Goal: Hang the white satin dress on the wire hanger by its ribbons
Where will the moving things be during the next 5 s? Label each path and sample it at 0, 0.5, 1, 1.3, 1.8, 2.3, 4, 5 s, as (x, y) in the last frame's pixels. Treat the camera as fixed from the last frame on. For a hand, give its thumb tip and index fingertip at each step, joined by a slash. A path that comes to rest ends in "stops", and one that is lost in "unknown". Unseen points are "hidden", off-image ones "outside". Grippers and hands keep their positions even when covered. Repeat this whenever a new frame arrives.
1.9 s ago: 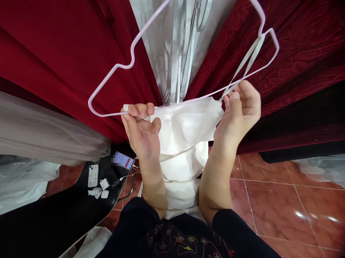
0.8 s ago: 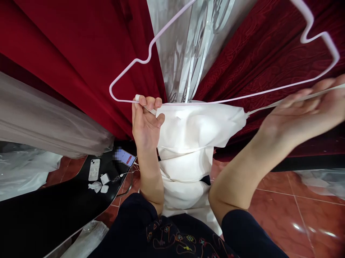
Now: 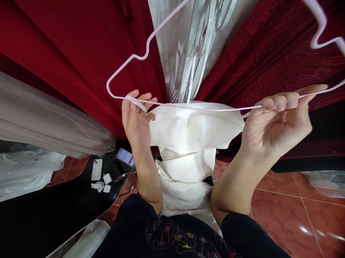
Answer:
pale pink wire hanger: (216, 110) (216, 110) (215, 110) (214, 108) (209, 106) (198, 106) (209, 103) (224, 110)
left hand: (131, 101)/(137, 95) (128, 81)/(122, 69) unknown
right hand: (300, 102)/(317, 89) (302, 103)/(316, 91) (301, 97)/(312, 90) (300, 98)/(313, 90) (287, 97)/(302, 91) (282, 99)/(289, 91) unknown

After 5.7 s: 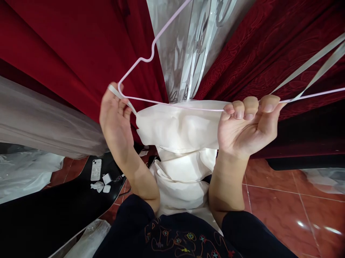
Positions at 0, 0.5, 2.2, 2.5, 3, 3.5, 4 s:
pale pink wire hanger: (221, 110) (213, 108) (213, 104) (212, 104) (228, 103) (230, 107) (227, 107)
left hand: (113, 97)/(117, 84) (128, 102)/(142, 109) (132, 104)/(146, 112) (132, 104)/(146, 112) (138, 103)/(149, 110) (117, 108)/(119, 102) (153, 72)/(150, 67)
right hand: (302, 97)/(262, 114) (285, 95)/(267, 99) unknown

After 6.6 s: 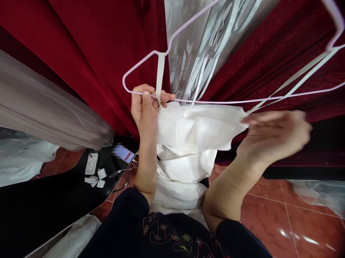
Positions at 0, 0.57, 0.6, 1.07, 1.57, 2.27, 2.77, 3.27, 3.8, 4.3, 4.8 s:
pale pink wire hanger: (226, 102) (221, 110) (222, 109) (220, 109) (212, 108) (211, 105) (207, 105) (212, 104) (223, 105) (219, 105) (228, 104)
left hand: (146, 88)/(153, 94) (150, 92)/(155, 93) (152, 93)/(156, 93) (179, 89)/(173, 82) (142, 85)/(137, 75) (143, 92)/(165, 99) (144, 92)/(163, 99) (147, 91)/(164, 97) (152, 90)/(167, 96) (113, 86)/(110, 76) (80, 38)/(106, 43)
right hand: (332, 115)/(276, 121) (285, 106)/(280, 107) (284, 107)/(278, 107) (288, 103)/(273, 107) (279, 100)/(261, 104) (266, 104)/(270, 107) (277, 88)/(293, 68) (298, 104)/(303, 91) (301, 93)/(293, 93) (297, 95)/(285, 100) (296, 97)/(285, 98)

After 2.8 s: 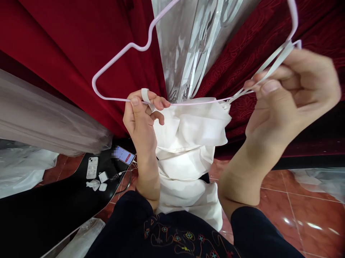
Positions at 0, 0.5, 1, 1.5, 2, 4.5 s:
pale pink wire hanger: (197, 103) (202, 101) (215, 102) (213, 101) (222, 99) (224, 99)
left hand: (132, 94)/(153, 99) (135, 93)/(153, 98) (140, 92)/(157, 96) (100, 90)/(95, 80) (57, 43)/(87, 46) (118, 93)/(132, 108)
right hand: (268, 80)/(283, 59) (293, 95)/(297, 81) (294, 84)/(286, 84) (290, 86)/(278, 92) (289, 88)/(278, 90) (294, 118)/(265, 122)

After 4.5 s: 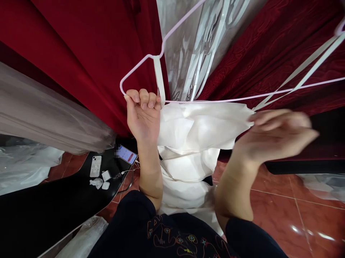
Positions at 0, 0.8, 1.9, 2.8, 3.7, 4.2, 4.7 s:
pale pink wire hanger: (229, 100) (227, 108) (221, 110) (222, 100) (216, 97) (209, 96) (217, 95)
left hand: (124, 93)/(137, 107) (134, 97)/(144, 90) (122, 99)/(117, 84) (148, 99)/(159, 111) (145, 94)/(153, 106) stops
right hand: (303, 120)/(272, 123) (293, 99)/(267, 113) (295, 97)/(264, 112) (265, 102)/(271, 93) unknown

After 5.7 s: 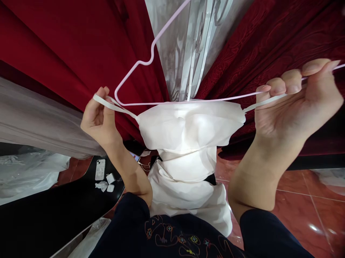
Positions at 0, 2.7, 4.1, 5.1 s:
left hand: (109, 101)/(103, 91) (116, 96)/(129, 104) (116, 96)/(121, 86) (135, 102)/(149, 104)
right hand: (336, 57)/(304, 77) (343, 117)/(287, 107) (289, 89)/(242, 112) (264, 98)/(257, 103)

